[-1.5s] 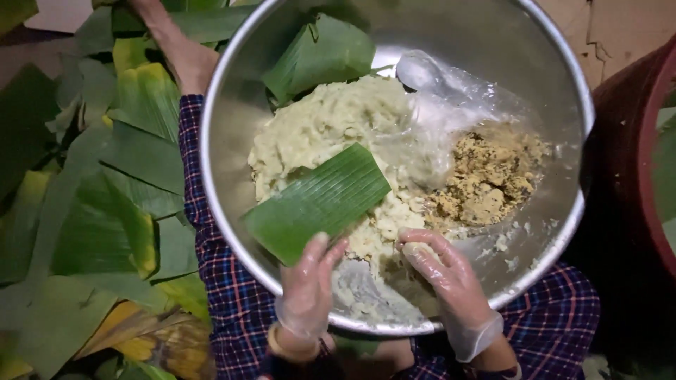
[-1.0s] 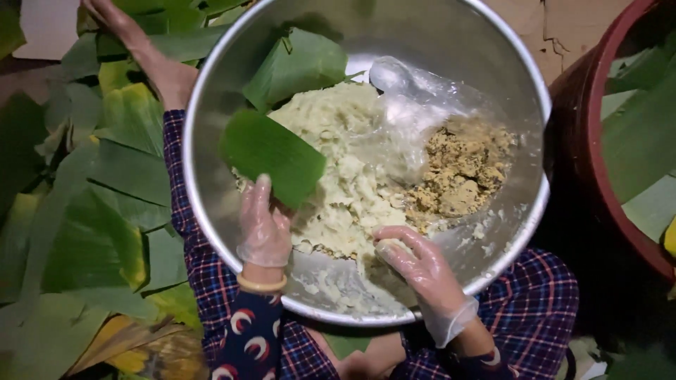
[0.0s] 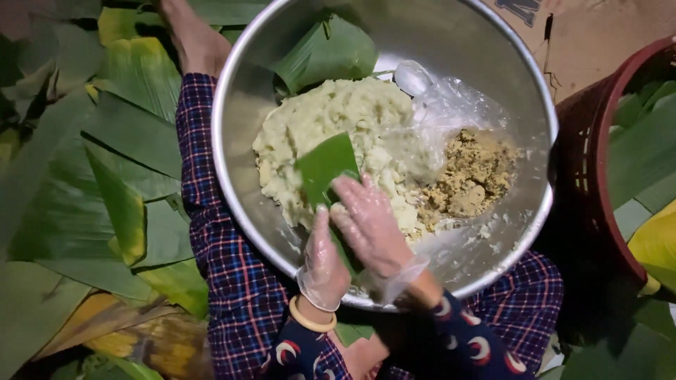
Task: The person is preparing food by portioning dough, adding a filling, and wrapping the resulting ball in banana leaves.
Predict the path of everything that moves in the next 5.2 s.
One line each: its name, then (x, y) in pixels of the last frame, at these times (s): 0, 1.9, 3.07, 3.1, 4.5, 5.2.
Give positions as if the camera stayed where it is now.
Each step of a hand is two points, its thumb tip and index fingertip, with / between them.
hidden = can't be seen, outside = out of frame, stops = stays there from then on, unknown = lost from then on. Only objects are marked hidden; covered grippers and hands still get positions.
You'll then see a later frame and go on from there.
green banana leaf wrapper: (331, 185) (306, 190) (336, 185) (332, 185) (349, 193) (324, 212)
filled dough ball: (340, 212) (327, 218) (341, 214) (337, 216) (358, 228) (360, 242)
left hand: (340, 218)/(333, 201) (286, 224)/(294, 224) (334, 232)/(335, 214) (329, 227)/(336, 212) (338, 228)/(345, 198) (323, 211)/(352, 218)
right hand: (337, 218)/(335, 184) (380, 284)/(376, 274) (356, 238)/(337, 225) (360, 250)/(337, 229) (350, 247)/(347, 238) (366, 262)/(353, 219)

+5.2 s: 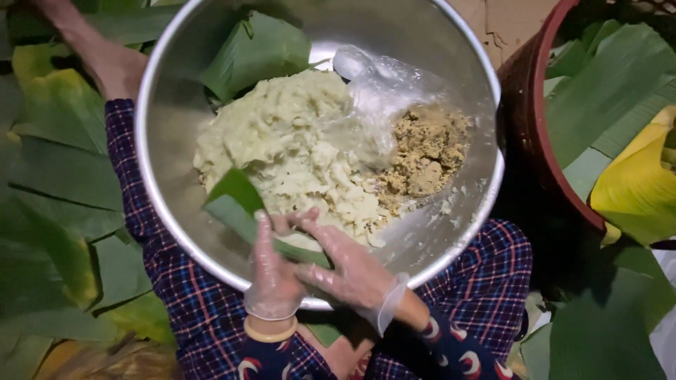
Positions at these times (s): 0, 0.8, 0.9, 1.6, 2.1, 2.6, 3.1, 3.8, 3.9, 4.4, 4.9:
green banana leaf wrapper: (259, 220) (308, 220) (311, 221) (438, 283) (359, 248) (324, 242) (290, 246) (286, 240) (288, 239) outside hidden
filled dough ball: (301, 243) (321, 242) (326, 243) (349, 250) (366, 256) (339, 242) hidden hidden hidden hidden hidden
dark scissors: hidden hidden hidden (483, 338) (529, 308) hidden hidden hidden hidden hidden hidden
left hand: (260, 218)/(293, 220) (307, 220)/(320, 208) (310, 223)/(324, 210) (434, 296)/(440, 271) (353, 224)/(380, 219) (313, 221)/(336, 213) (262, 223)/(287, 236) (271, 224)/(305, 240) (268, 223)/(296, 242) outside unknown
right hand: (301, 265)/(293, 221) (497, 318)/(495, 315) (506, 309)/(501, 311) outside/(491, 324) (525, 332)/(528, 324) (385, 261)/(380, 229) (295, 251)/(294, 245) (295, 252)/(297, 233) (297, 260)/(302, 234) (301, 306)/(297, 272) (312, 285)/(323, 286)

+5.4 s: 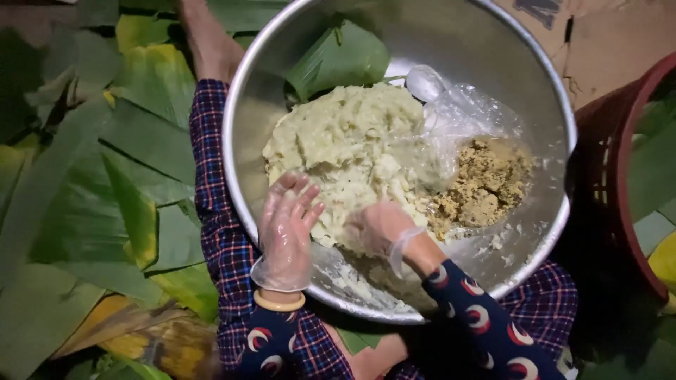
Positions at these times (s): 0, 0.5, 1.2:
left hand: (292, 185)/(293, 169) (293, 183)/(294, 168) (306, 188)/(305, 167)
right hand: (355, 236)/(358, 225) (370, 281)/(378, 283) (381, 287)/(395, 294)

